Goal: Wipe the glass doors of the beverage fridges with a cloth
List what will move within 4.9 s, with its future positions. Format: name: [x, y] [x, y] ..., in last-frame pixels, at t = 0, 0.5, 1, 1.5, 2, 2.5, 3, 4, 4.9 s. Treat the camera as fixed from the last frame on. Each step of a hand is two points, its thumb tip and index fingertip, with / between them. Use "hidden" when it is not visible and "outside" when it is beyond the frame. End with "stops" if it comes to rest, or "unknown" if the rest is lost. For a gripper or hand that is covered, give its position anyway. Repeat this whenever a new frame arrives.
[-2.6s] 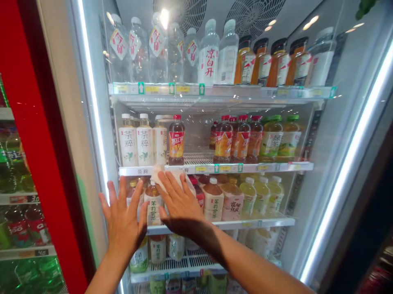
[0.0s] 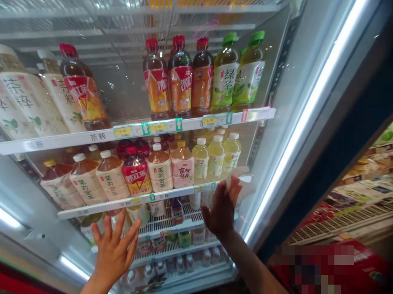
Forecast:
white wiping cloth: [232, 186] [184, 224] [150, 266] [159, 280] [190, 261] [201, 263] [197, 256] [116, 254] [184, 229]
left hand: [138, 235]/[140, 224] [142, 266]/[145, 261] [132, 267]/[129, 268] [134, 279]/[130, 270] [170, 265]/[174, 261] unknown
right hand: [197, 211]/[213, 194] [171, 262]/[167, 231] [156, 281]/[147, 260] outside/[152, 282] [178, 268]/[183, 265] [186, 268]/[195, 264] [187, 265]/[193, 261] [125, 275]/[110, 265] [174, 247]/[173, 236]

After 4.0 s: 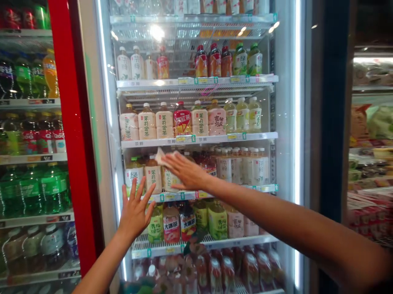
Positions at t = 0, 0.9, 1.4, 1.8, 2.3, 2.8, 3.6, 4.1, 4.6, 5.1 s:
white wiping cloth: [167, 159] [227, 143] [276, 168] [253, 179] [244, 151] [231, 170] [204, 238] [216, 233] [236, 233] [259, 240]
left hand: [154, 202]/[156, 184] [179, 196]/[184, 179] [220, 202]/[229, 186] unknown
right hand: [170, 190]/[162, 167] [215, 175]/[217, 150] [244, 189]/[266, 171] [228, 197]/[245, 177] [220, 177]/[237, 155] [210, 195]/[226, 174] [191, 248]/[195, 231] [201, 243]/[206, 226] [221, 242]/[231, 226] [245, 242]/[258, 228]

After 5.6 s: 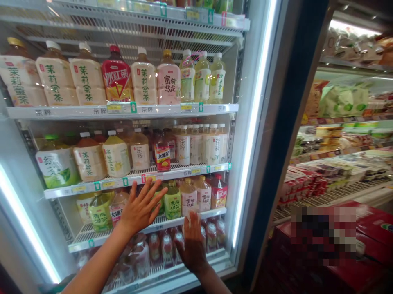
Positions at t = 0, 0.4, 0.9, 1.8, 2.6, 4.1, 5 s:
white wiping cloth: [192, 218] [186, 205] [183, 209] [182, 191] [136, 126] [155, 113] [140, 148]
left hand: [161, 204]/[167, 188] [160, 204]/[167, 188] [160, 204]/[166, 189] [157, 206]/[164, 190] [108, 175]/[101, 156] [109, 190]/[103, 176] [110, 190]/[107, 175]
right hand: [179, 228]/[191, 210] [172, 218]/[184, 202] [171, 218]/[180, 203] [167, 209]/[173, 194] [128, 173]/[123, 143] [147, 163]/[139, 131] [125, 189]/[128, 164]

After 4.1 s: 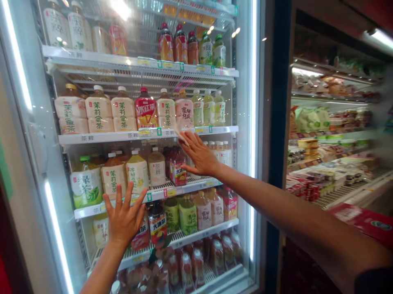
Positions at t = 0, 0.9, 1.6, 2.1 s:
white wiping cloth: [185, 136] [173, 164] [179, 218] [192, 212]
right hand: [178, 177]/[172, 150] [159, 202]/[167, 178] [165, 233]/[170, 212] [175, 226]/[186, 208]

